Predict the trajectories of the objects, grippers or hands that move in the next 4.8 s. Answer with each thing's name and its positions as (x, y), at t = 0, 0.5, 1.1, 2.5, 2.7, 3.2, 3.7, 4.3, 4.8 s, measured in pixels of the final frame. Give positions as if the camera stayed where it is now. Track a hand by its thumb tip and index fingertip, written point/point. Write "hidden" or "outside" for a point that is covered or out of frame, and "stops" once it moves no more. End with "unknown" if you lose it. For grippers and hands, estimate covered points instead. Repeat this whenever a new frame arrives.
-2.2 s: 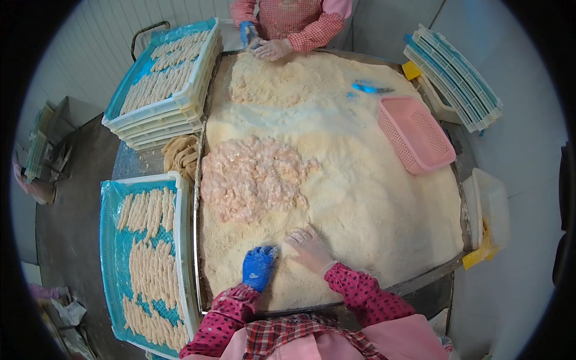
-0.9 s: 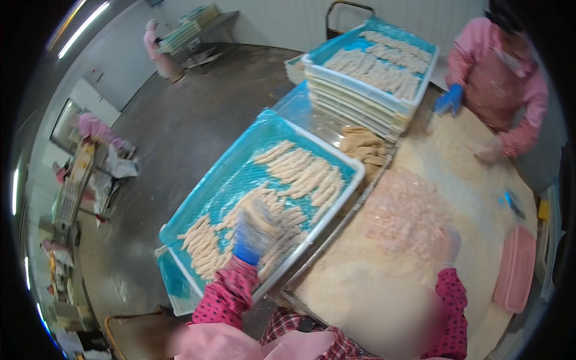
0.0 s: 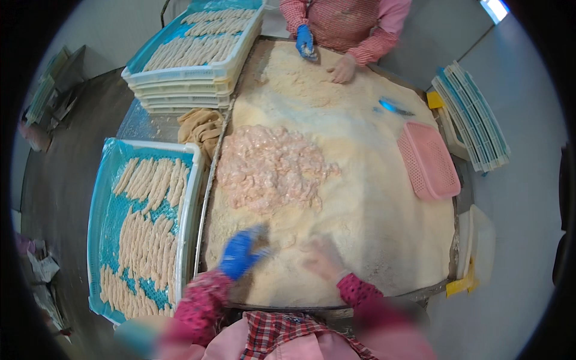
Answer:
breaded chicken strip: hidden (293, 241) hidden (250, 251) (243, 251) (269, 254) hidden hidden (300, 242)
left hand: (266, 249)/(263, 228) (289, 244)/(291, 239) (299, 253)/(303, 239) (239, 234)/(251, 227) (228, 236)/(241, 227) (257, 241)/(269, 227) (314, 245)/(312, 220) (286, 254)/(286, 237) (305, 264)/(298, 225)
right hand: (311, 252)/(308, 242) (337, 252)/(337, 240) (279, 267)/(274, 245) (315, 251)/(312, 241) (336, 243)/(334, 238) (328, 249)/(327, 243) (309, 246)/(316, 222) unknown

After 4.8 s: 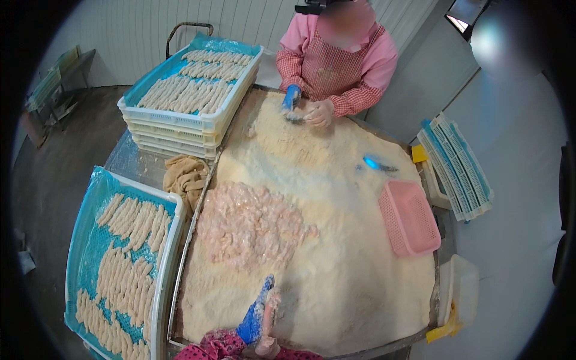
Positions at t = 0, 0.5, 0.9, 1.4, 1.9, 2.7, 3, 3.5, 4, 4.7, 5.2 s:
breaded chicken strip: (269, 306) (226, 300) (70, 293) (79, 299) stops
breaded chicken strip: hidden hidden hidden hidden hidden hidden hidden (235, 293) (233, 293) (212, 306) hidden
left hand: (274, 322)/(270, 285) (213, 285)/(231, 275) (59, 279)/(63, 274) (81, 298)/(83, 304) (259, 313)/(259, 293) (233, 302)/(236, 292) (224, 299)/(225, 287) (235, 298)/(233, 289) (232, 301)/(231, 290) (200, 298)/(212, 289) (232, 304)/(238, 293)

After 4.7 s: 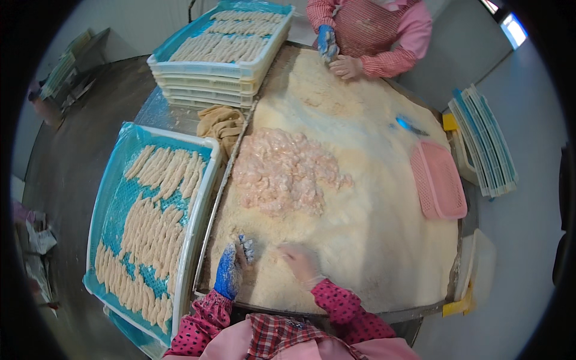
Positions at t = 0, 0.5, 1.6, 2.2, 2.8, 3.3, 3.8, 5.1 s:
breaded chicken strip: hidden hidden hidden (284, 254) (273, 247) (264, 240) (130, 160) (136, 159)
left hand: (230, 246)/(243, 237) (262, 252)/(268, 241) (234, 216)/(236, 196) (269, 242)/(278, 241) (290, 256)/(302, 241) (246, 230)/(260, 225) (116, 153)/(125, 152) (276, 269)/(282, 257)
right hand: (283, 255)/(281, 246) (267, 268)/(266, 239) (337, 239)/(342, 225) (323, 264)/(320, 256) (285, 271)/(279, 251) (311, 186)/(319, 171) (327, 168)/(330, 162) (301, 260)/(300, 240)

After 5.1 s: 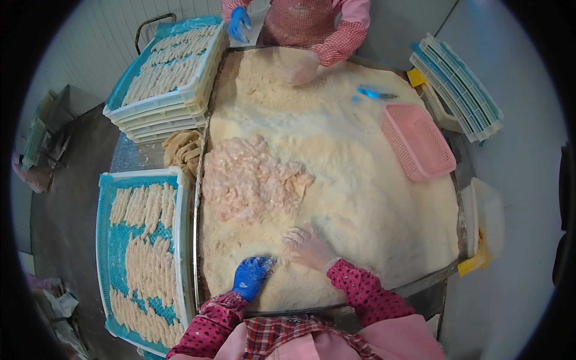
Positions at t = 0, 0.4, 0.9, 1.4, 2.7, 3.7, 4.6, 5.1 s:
breaded chicken strip: hidden (268, 263) (263, 257) (268, 263) (273, 274) (114, 201) (110, 207) (110, 207)
left hand: (271, 273)/(274, 260) (260, 275)/(261, 260) (264, 264)/(265, 252) (266, 268)/(267, 255) (259, 248)/(280, 243) (95, 193)/(106, 191) (262, 253)/(261, 241) (237, 249)/(249, 234)
right hand: (293, 259)/(286, 240) (303, 248)/(295, 241) (341, 235)/(343, 224) (281, 273)/(277, 255) (284, 255)/(285, 234) (314, 241)/(312, 226) (303, 242)/(297, 233) (289, 232)/(294, 208)

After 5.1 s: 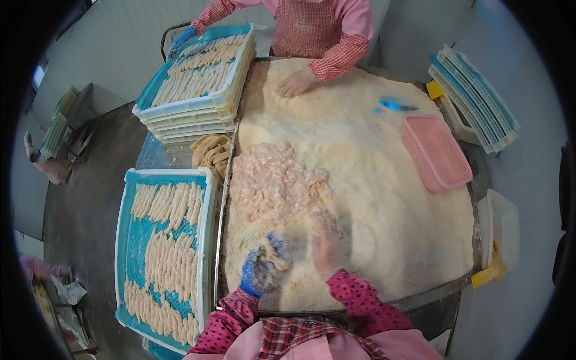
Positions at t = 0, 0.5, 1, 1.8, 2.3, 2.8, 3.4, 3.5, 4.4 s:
breaded chicken strip: (275, 259) (189, 232) (134, 207) (134, 200) (134, 200) (134, 200) (134, 200) hidden hidden
breaded chicken strip: hidden hidden hidden hidden (285, 239) (292, 257) (274, 250) (272, 249) (142, 246)
left hand: (259, 248)/(271, 235) (271, 257)/(289, 251) (127, 207)/(138, 196) (202, 224)/(205, 214) (282, 242)/(286, 237) (288, 254)/(297, 240) (273, 247)/(288, 235) (257, 239)/(275, 236) (145, 256)/(136, 246)
right hand: (310, 234)/(316, 211) (283, 250)/(284, 225) (348, 250)/(344, 240) (341, 249)/(336, 238) (325, 255)/(325, 244) (293, 268)/(286, 250) (282, 262)/(277, 237) (308, 221)/(315, 203) (353, 174)/(356, 170)

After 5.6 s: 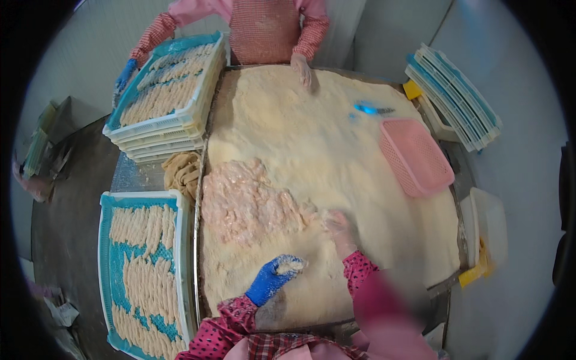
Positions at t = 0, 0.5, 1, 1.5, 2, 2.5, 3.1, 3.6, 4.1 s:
breaded chicken strip: (290, 265) (273, 269) (259, 272) (240, 282) (92, 274) (121, 281) (123, 271) stops
breaded chicken strip: hidden hidden hidden hidden (296, 253) (327, 243) (304, 281) (286, 269) (266, 273)
left hand: (294, 272)/(298, 262) (280, 282)/(278, 262) (251, 266)/(259, 265) (233, 276)/(246, 268) (100, 279)/(101, 271) (105, 276)/(106, 269) (255, 300)/(256, 280) (267, 281)/(267, 274) (264, 289)/(263, 276)
right hand: (326, 221)/(325, 215) (302, 218)/(307, 209) (322, 260)/(324, 250) (314, 259)/(313, 246) (298, 257)/(296, 246) (324, 253)/(327, 242) (318, 286)/(314, 273) (311, 271)/(314, 262) (319, 271)/(319, 262)

